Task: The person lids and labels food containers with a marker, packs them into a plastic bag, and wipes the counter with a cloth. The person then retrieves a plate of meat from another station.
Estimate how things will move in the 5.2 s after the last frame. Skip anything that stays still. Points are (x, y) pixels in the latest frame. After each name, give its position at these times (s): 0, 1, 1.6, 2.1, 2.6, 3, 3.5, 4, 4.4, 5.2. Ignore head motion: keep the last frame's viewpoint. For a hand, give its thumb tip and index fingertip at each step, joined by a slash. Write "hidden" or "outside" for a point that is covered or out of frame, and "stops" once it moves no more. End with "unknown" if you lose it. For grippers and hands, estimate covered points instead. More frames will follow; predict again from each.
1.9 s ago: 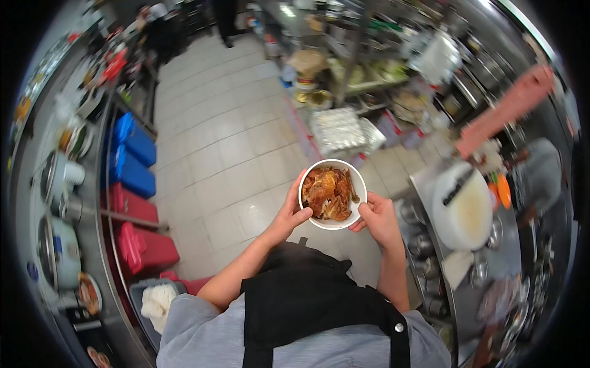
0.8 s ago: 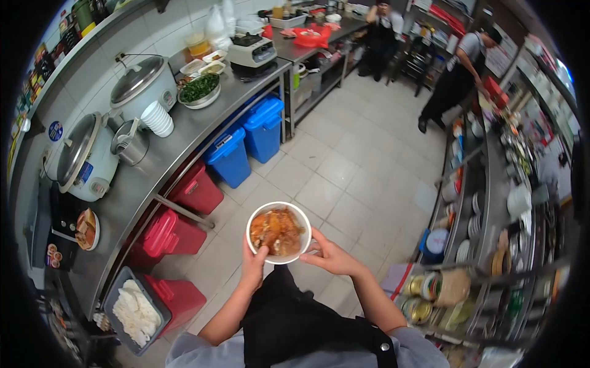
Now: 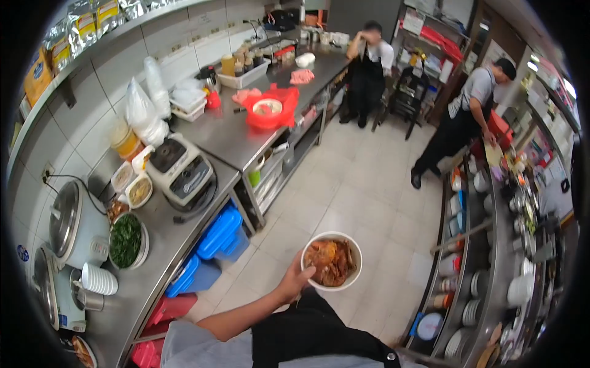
white paper bowl of roast meat: (331, 261) (315, 83) (289, 79) (287, 83) stops
clear round plastic lid: hidden hidden hidden hidden hidden (304, 44) (305, 74) (307, 73) (301, 77) (302, 81)
dark sauce squeeze bottle: hidden (238, 72) (238, 72) (238, 72) (238, 72) (238, 72) (238, 72) (238, 69) (273, 37) (294, 61)
left hand: (314, 269)/(313, 249) (309, 80)/(302, 82) (292, 77)/(285, 81) (291, 83)/(287, 90) (293, 85)/(288, 90) (299, 59)/(290, 59) (301, 75)/(295, 77) (303, 75)/(297, 78) (295, 79)/(290, 82) (297, 83)/(292, 87)
right hand: (359, 334)/(359, 338) (337, 124)/(336, 123) (306, 32)/(303, 34) outside outside (297, 35)/(296, 34) (250, 60)/(247, 56) (239, 71)/(238, 66) (274, 40)/(267, 33) (298, 64)/(288, 64)

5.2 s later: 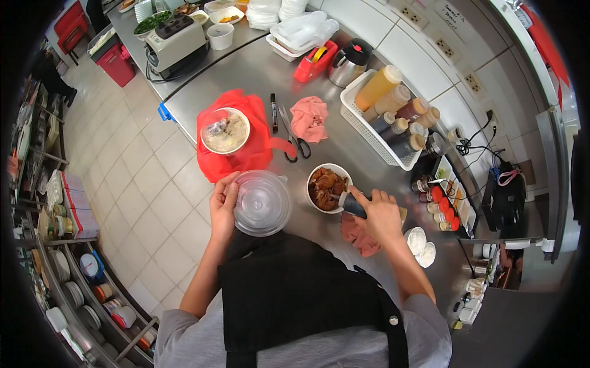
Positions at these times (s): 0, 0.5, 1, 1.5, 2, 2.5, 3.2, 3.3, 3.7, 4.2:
clear round plastic lid: (261, 202) (258, 205) (259, 204) (263, 203) (270, 206) (273, 202) (267, 199) (272, 200) (276, 199) (282, 198)
dark sauce squeeze bottle: (367, 208) (370, 202) (376, 197) (378, 210) (380, 211) (383, 160) (368, 102) stops
small brown sauce squeeze bottle: (395, 130) (395, 130) (395, 130) (395, 130) (395, 130) (395, 130) (395, 130) (395, 130) (392, 126) (383, 174)
left hand: (235, 182)/(239, 173) (232, 184)/(236, 175) (233, 185)/(237, 175) (239, 183)/(243, 174) (244, 185)/(249, 176) (248, 181)/(252, 172) (241, 181)/(244, 172) (248, 180)/(251, 172) (249, 179)/(253, 170) (257, 176)/(261, 168)
right hand: (360, 218)/(353, 188) (363, 210)/(355, 180) (368, 205)/(361, 176) (375, 218)/(370, 190) (375, 221)/(376, 193) (379, 156)/(394, 135) (404, 121)/(415, 116) (399, 129)/(413, 124) (385, 126)/(403, 124) (383, 184)/(382, 165)

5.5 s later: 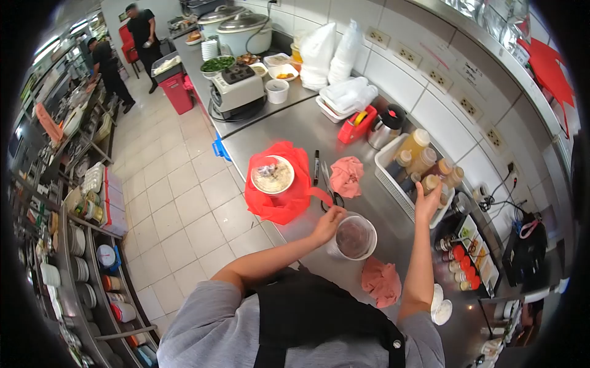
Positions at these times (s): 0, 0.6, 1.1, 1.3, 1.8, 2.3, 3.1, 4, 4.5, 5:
small brown sauce squeeze bottle: (428, 186) (414, 194) stops
red tape dispenser: (358, 124) (358, 124) (358, 124) (358, 124) (358, 124) (358, 124) (356, 124) (348, 141) stops
black-handled scissors: (329, 191) (329, 191) (329, 191) (329, 191) (329, 191) (324, 175) (320, 167) stops
left hand: (341, 213)/(343, 210) (357, 220)/(361, 215) (353, 221)/(362, 214) (350, 220)/(358, 212) (302, 219)/(303, 209) (288, 211)/(285, 207) (283, 189)/(286, 183) (344, 150)/(341, 158) (349, 162)/(345, 155) (348, 223)/(351, 199)
right hand: (419, 183)/(437, 176) (378, 229)/(377, 224) (376, 226)/(373, 222) (374, 225)/(370, 221) (354, 200)/(356, 198) (313, 186)/(328, 174) (340, 133)/(355, 130) (296, 245)/(296, 245) (368, 274)/(364, 283) (358, 263)/(361, 268)

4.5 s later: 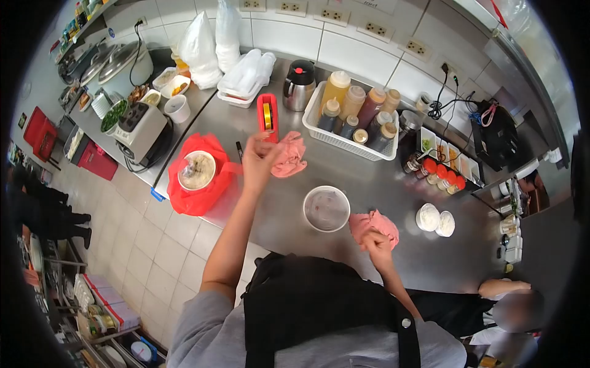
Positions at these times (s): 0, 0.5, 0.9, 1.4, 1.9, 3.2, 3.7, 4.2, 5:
white paper bowl of roast meat: (326, 209) (328, 212) (334, 216) (310, 217) (293, 210) (299, 213) stops
clear round plastic lid: (326, 208) (328, 211) (334, 215) (310, 216) (293, 208) (298, 212) stops
left hand: (279, 146)/(271, 140) (311, 199)/(301, 175) (323, 202)/(319, 198) (287, 207)/(298, 205) (259, 206)/(282, 199) (259, 140)/(251, 141) (281, 199)/(266, 186) (283, 198)/(278, 190) (275, 210)/(289, 204)
right hand: (358, 240)/(360, 248) (342, 228)/(347, 230) (346, 231)/(348, 230) (336, 227)/(343, 232) (297, 201)/(297, 199) (335, 241)/(337, 244) (322, 223)/(329, 224) (320, 222)/(329, 223) (326, 215)/(327, 219)

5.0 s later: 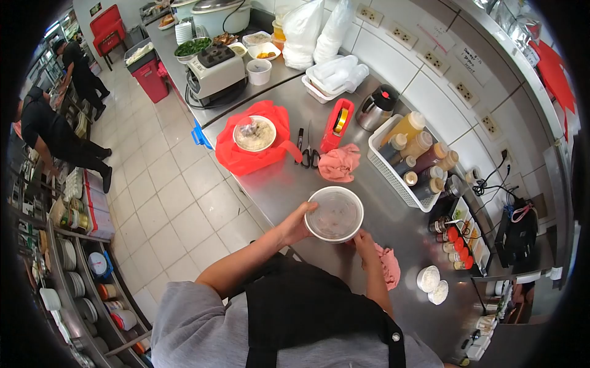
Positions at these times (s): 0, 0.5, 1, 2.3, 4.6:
black marker pen: (300, 142) (300, 142) (302, 143) (354, 218) (348, 225)
left hand: (316, 203)/(328, 205) (326, 204)/(331, 198) (296, 160)/(295, 153) (318, 219)/(309, 219) unknown
right hand: (350, 231)/(349, 237) (364, 223)/(354, 216) (351, 230)/(353, 227) (341, 206)/(342, 215) (333, 214)/(339, 223)

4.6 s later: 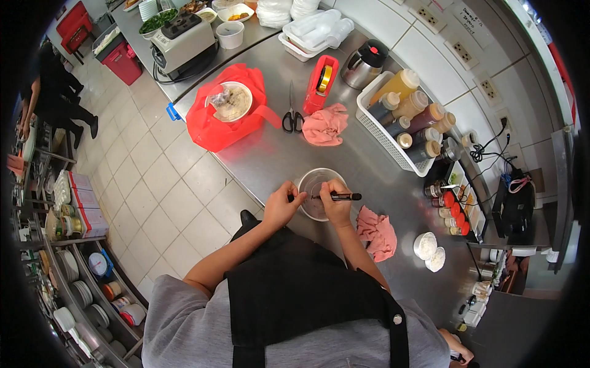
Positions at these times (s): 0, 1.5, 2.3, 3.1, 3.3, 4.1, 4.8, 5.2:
right hand: (322, 185)/(330, 194) (325, 185)/(333, 194) (331, 182)/(337, 194) (332, 182)/(339, 193) (331, 183)/(338, 193) (336, 182)/(342, 194) stops

